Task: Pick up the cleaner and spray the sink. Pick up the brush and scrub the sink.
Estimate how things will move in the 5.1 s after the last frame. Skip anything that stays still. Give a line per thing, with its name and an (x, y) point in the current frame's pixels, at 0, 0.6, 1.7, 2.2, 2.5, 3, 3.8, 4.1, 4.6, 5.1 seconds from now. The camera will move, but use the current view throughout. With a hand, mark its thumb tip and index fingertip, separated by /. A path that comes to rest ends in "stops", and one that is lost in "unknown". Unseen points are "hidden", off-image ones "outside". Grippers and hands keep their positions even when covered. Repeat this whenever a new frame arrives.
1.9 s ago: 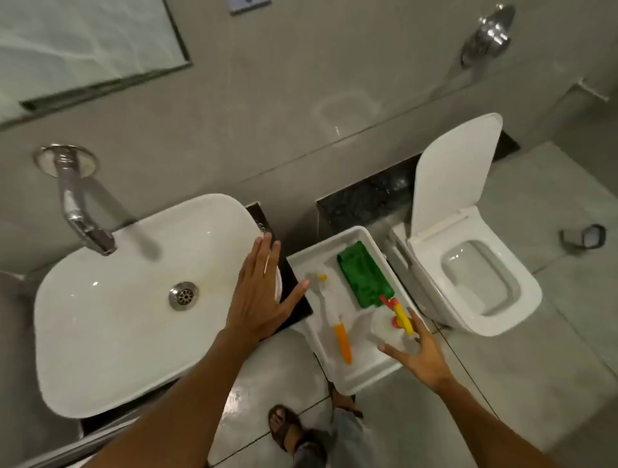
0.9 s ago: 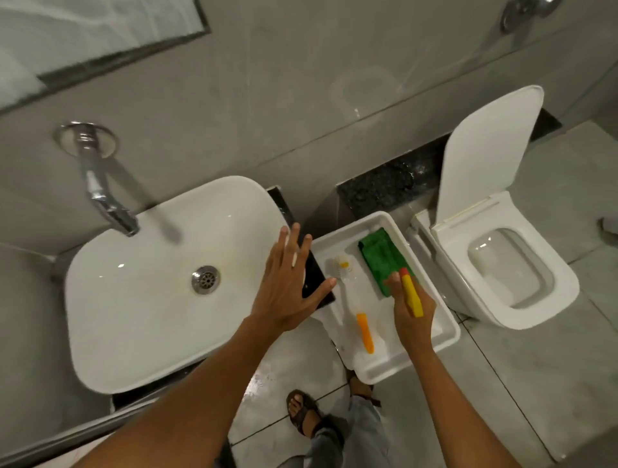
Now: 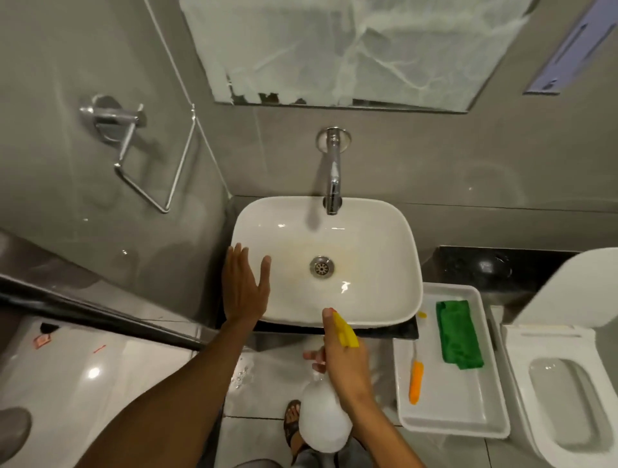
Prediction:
spray bottle with yellow and red trigger: (327, 398) (351, 383) (310, 355) (379, 378) (395, 406) (459, 374) (482, 385) (477, 393) (472, 388) (472, 388)
scrub brush with orange handle: (418, 357) (418, 357) (418, 357) (418, 357) (418, 357) (418, 357) (418, 357) (418, 357) (418, 346) (431, 340)
left hand: (266, 260)/(245, 249) (262, 259)/(247, 252) (256, 260)/(247, 254) (259, 259)/(249, 254) (267, 260)/(253, 253) (384, 283)/(366, 262) (439, 310)/(430, 271) stops
right hand: (330, 312)/(315, 323) (377, 302)/(360, 312) (329, 272)/(311, 291) (401, 296)/(380, 318) (416, 325)/(398, 338) (466, 337)/(460, 329) (463, 371)/(471, 364) (453, 392)/(479, 403) (414, 360)/(427, 358) (424, 355)/(424, 356)

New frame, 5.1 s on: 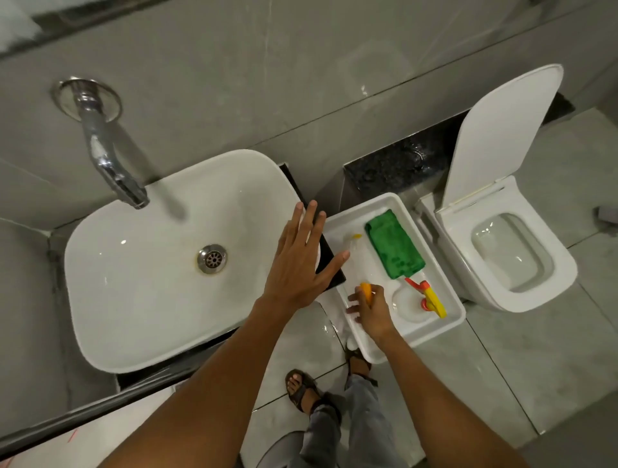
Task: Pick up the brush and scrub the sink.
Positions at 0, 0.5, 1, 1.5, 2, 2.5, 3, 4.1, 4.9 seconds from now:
scrub brush with orange handle: (362, 273) (196, 286) (124, 311) (201, 254) (108, 298) (138, 341) (203, 244) (157, 358) (203, 324)
left hand: (343, 249)/(318, 211) (134, 278)/(123, 258) (110, 289)/(90, 280) (102, 288)/(96, 282) (88, 294)/(88, 288) (85, 295)/(85, 287) (78, 294)/(84, 286) (79, 295)/(81, 284) (77, 297)/(79, 288)
right hand: (359, 292)/(362, 292) (254, 295)/(263, 304) (177, 324)/(190, 314) (248, 268)/(256, 272) (159, 308)/(176, 293) (203, 343)/(213, 346) (247, 251)/(256, 252) (222, 340)/(234, 341) (260, 326)/(268, 329)

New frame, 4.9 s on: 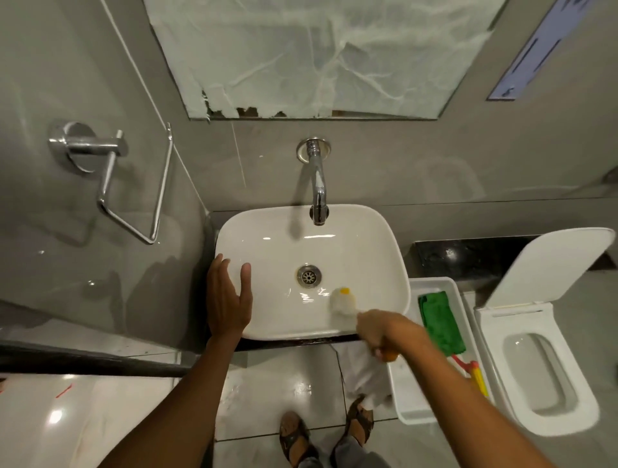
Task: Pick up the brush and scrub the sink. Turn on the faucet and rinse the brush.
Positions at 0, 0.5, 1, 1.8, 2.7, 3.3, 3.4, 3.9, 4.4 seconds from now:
scrub brush with orange handle: (359, 317) (295, 320) (330, 287) (339, 290) (337, 289) (336, 288) (333, 289) (343, 294) (337, 286)
left hand: (246, 267)/(231, 260) (277, 271)/(266, 267) (337, 207)/(313, 220) (326, 219)/(318, 220) (327, 217)/(316, 221) (329, 216)/(314, 222) (331, 216)/(312, 224) (328, 215)/(323, 213) (333, 215)/(309, 219)
right hand: (368, 339)/(367, 344) (298, 328)/(297, 340) (333, 299)/(335, 312) (341, 302)/(342, 315) unknown

